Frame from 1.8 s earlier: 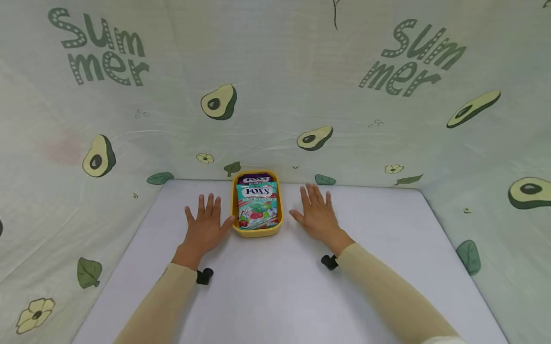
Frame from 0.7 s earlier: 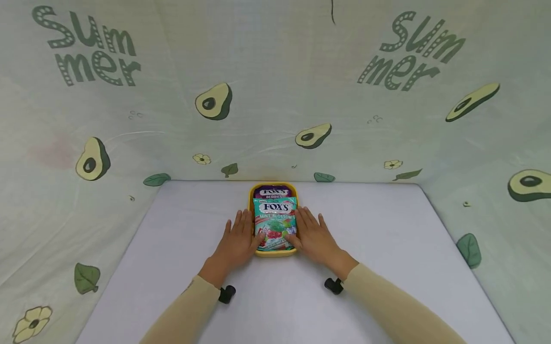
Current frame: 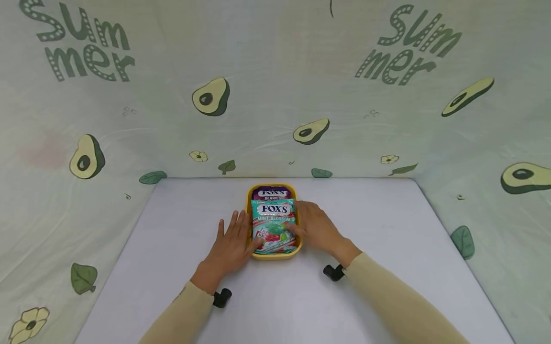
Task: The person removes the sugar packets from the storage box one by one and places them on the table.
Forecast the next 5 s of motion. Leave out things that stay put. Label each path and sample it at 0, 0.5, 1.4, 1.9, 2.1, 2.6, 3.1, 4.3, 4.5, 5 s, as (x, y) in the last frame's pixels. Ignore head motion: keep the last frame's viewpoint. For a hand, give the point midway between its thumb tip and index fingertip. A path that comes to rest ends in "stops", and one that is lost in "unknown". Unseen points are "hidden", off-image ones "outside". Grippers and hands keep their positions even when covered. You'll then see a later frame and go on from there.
teal Fox's mint candy packet: (275, 226) (272, 226) (273, 215) (273, 221) (278, 214) (326, 183) (317, 201) stops
purple Fox's berries candy packet: (273, 196) (273, 196) (273, 196) (273, 196) (273, 196) (273, 196) (273, 196) (273, 196) (273, 196) (273, 212)
right hand: (291, 217) (281, 212) (280, 198) (269, 224) (278, 215) (326, 181) (321, 196) (306, 181) (284, 189) (277, 206)

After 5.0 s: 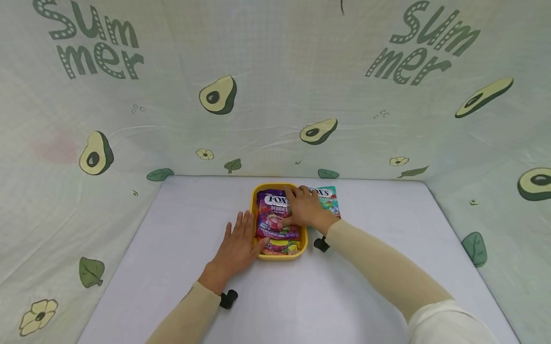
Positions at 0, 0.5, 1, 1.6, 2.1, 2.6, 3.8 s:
purple Fox's berries candy packet: (278, 214) (280, 221) (276, 226) (307, 199) (351, 183) (366, 194) (362, 206)
right hand: (282, 206) (285, 203) (271, 221) (307, 194) (351, 178) (368, 189) (352, 185)

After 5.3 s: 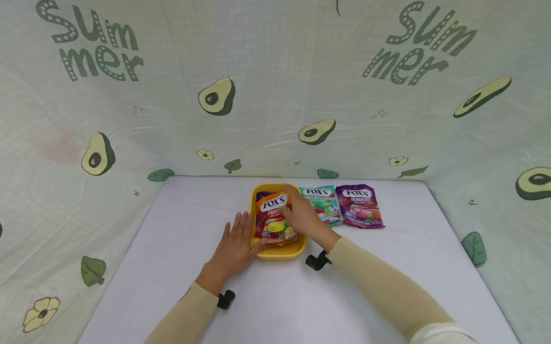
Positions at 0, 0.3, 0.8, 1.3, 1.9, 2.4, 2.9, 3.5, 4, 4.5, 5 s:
orange Fox's fruits candy packet: (276, 218) (273, 225) (284, 209) (329, 199) (333, 237) (326, 251) stops
purple Fox's berries candy packet: (263, 197) (263, 197) (263, 197) (263, 197) (263, 197) (263, 197) (263, 197) (263, 197) (263, 197) (267, 214) (266, 221)
right hand: (282, 199) (271, 216) (284, 205) (332, 197) (338, 231) (329, 245) (332, 247) (342, 242) (308, 198) (273, 207) (272, 213)

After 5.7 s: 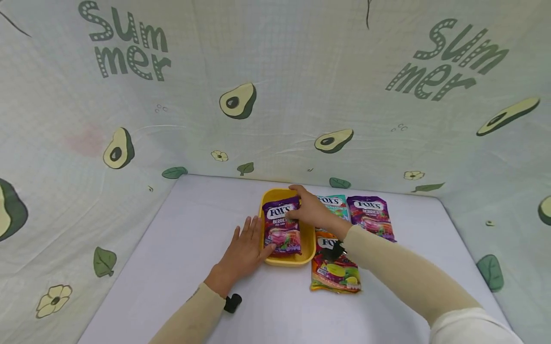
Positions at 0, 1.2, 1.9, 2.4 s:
purple Fox's berries candy packet: (282, 226) (296, 208) (371, 216) (390, 258)
right hand: (287, 203) (296, 208) (378, 213) (399, 252)

